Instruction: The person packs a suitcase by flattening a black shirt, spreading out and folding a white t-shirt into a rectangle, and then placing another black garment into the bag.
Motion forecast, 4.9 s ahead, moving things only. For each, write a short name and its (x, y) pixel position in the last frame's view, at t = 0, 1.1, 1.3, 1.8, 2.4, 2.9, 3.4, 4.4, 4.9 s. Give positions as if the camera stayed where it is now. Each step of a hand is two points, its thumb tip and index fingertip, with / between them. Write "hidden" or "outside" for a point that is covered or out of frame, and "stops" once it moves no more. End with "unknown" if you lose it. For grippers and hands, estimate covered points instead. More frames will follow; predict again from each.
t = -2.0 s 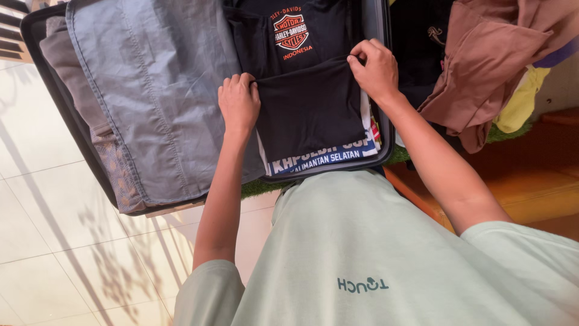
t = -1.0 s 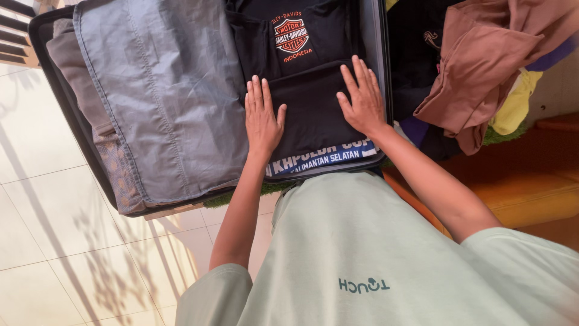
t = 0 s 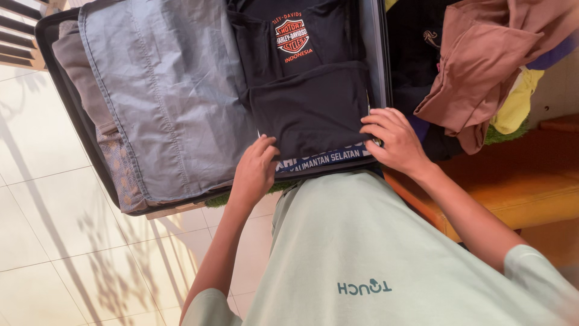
black Harley-Davidson t-shirt: (304, 80) (295, 60) (299, 60) (295, 57) (298, 57) (298, 57) (296, 51) (361, 108) (325, 117)
left hand: (274, 163)/(274, 154) (240, 29)/(235, 25) (250, 34)/(232, 22) (263, 85)/(256, 89) (259, 91)/(238, 78) (263, 105)/(265, 76) (262, 96)/(264, 77) (366, 83)/(380, 70) (297, 81)/(287, 88)
right hand: (370, 139)/(367, 131) (342, 12)/(343, 4) (337, 12)/outside (339, 70)/(349, 64) (356, 66)/(365, 54) (344, 90)/(341, 69) (343, 79)/(340, 67) (304, 120)/(306, 106) (317, 92)/(321, 82)

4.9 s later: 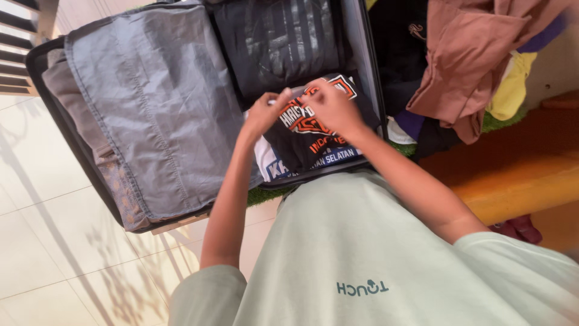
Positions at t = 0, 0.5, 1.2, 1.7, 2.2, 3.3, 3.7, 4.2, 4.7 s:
grey suitcase divider flap: (156, 113) (156, 113) (156, 113) (156, 113) (156, 113) (156, 113) (156, 113) (156, 113) (265, 79)
left hand: (286, 91)/(277, 98) (296, 134)/(275, 136) (281, 151)/(257, 133) (263, 113)/(238, 109) (255, 104)/(250, 108) (301, 137)/(281, 109) (290, 124)/(275, 103) (266, 99)/(256, 92) (263, 140)/(247, 118)
right hand: (305, 101)/(309, 91) (347, 117)/(360, 111) (351, 129)/(358, 124) (344, 94)/(358, 84) (347, 83)/(353, 83) (327, 128)/(329, 95) (330, 104)/(331, 78) (329, 86)/(332, 74) (316, 115)/(314, 91)

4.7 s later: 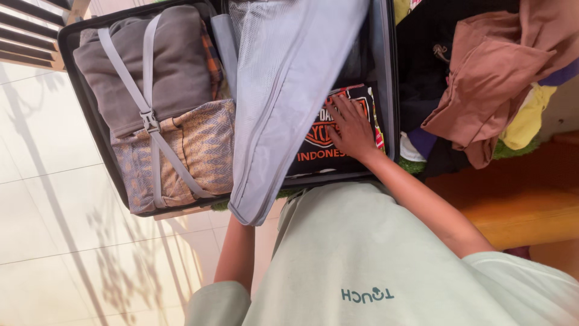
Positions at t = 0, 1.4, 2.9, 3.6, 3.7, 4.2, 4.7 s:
grey suitcase divider flap: (285, 91) (166, 105) stops
brownish-pink garment: (493, 77) (493, 77) (497, 76) (518, 72) (518, 72) (518, 66) (496, 81)
black garment with beige print: (432, 62) (432, 62) (432, 62) (468, 52) (476, 56) outside (522, 234)
left hand: (276, 150)/(263, 126) (173, 86)/(147, 66) (466, 115)/(450, 82) (479, 82)/(461, 85) (486, 75)/(477, 78) outside (551, 284)/(539, 280)
right hand: (328, 128)/(329, 105) (324, 134)/(325, 110) (508, 150)/(527, 132) (511, 108)/(532, 83) (509, 105)/(530, 82) (516, 101)/(533, 76) (477, 187)/(464, 145)

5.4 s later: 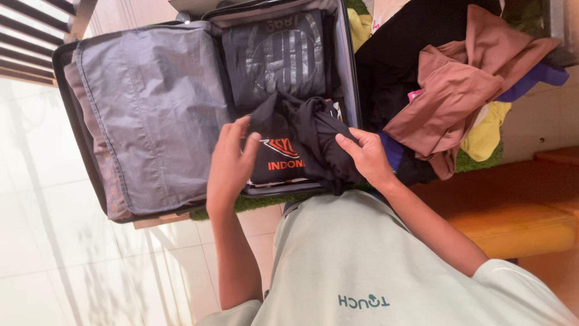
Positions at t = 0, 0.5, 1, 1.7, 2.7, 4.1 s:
black garment with beige print: (312, 136) (304, 143) (292, 143) (295, 129) (412, 127) (412, 127)
white t-shirt with colorful logo: (387, 9) hidden hidden hidden outside (287, 56)
left hand: (253, 132)/(246, 120) (286, 154)/(290, 122) (239, 145)/(234, 130) (308, 158)/(318, 131) (328, 96)/(319, 63) (333, 125)/(322, 92)
right hand: (337, 136)/(336, 144) (305, 170)/(297, 167) (354, 129)/(346, 128) (306, 151)/(303, 139) (365, 11)/(382, 6) (315, 86)/(311, 66)

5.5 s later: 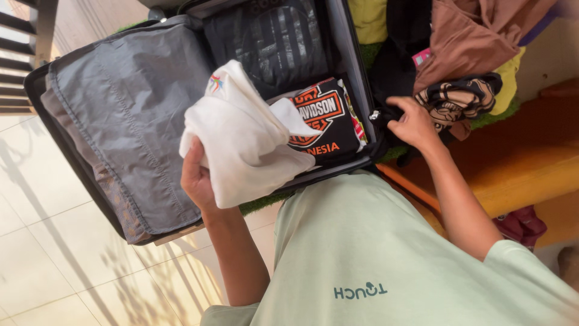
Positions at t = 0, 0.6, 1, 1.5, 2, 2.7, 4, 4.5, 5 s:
white t-shirt with colorful logo: (244, 136) (279, 130) (309, 121) (298, 131) (300, 133) (289, 173) (279, 56) (268, 55) (274, 69)
left hand: (192, 142)/(205, 116) (237, 138)/(251, 114) (279, 162)/(280, 155) (301, 181)/(292, 178) (326, 181)/(293, 131) (266, 256)/(280, 238) (97, 60)/(84, 32) (194, 88)/(174, 83) (256, 148)/(266, 145)
right hand: (395, 122)/(393, 100) (356, 146)/(356, 103) (395, 86)/(391, 69) (325, 139)/(336, 138) (354, 102)/(354, 100) (333, 161)/(308, 110) unknown

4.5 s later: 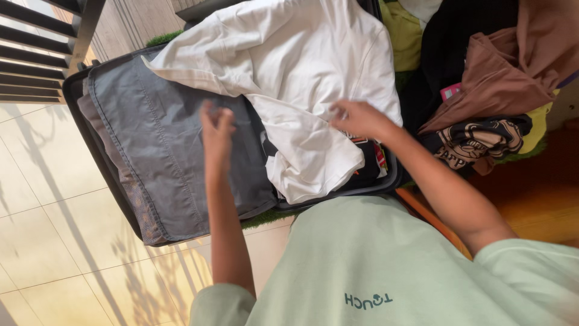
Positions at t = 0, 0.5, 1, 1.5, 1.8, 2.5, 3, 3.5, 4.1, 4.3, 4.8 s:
white t-shirt with colorful logo: (303, 86) (309, 106) (308, 131) (310, 134) (311, 135) (313, 152) (340, 211) (318, 172) (309, 109) (305, 107) (317, 92)
left hand: (229, 113)/(210, 104) (283, 178)/(291, 173) (257, 199)/(260, 175) (278, 206)/(267, 187) (285, 204)/(268, 196) (241, 206)/(252, 193) (258, 257)/(260, 249) (265, 245)/(257, 242) (293, 141)/(281, 126) (342, 88)/(340, 67) (399, 19)/outside
right hand: (332, 125)/(332, 112) (309, 198)/(307, 188) (309, 228)/(313, 186) (337, 199)/(331, 192) (339, 225)/(324, 217) (371, 221)/(362, 205) (453, 292)/(421, 281) (397, 247)/(389, 228) (404, 108)/(390, 110) (395, 96)/(379, 102) (479, 3)/(479, 3)

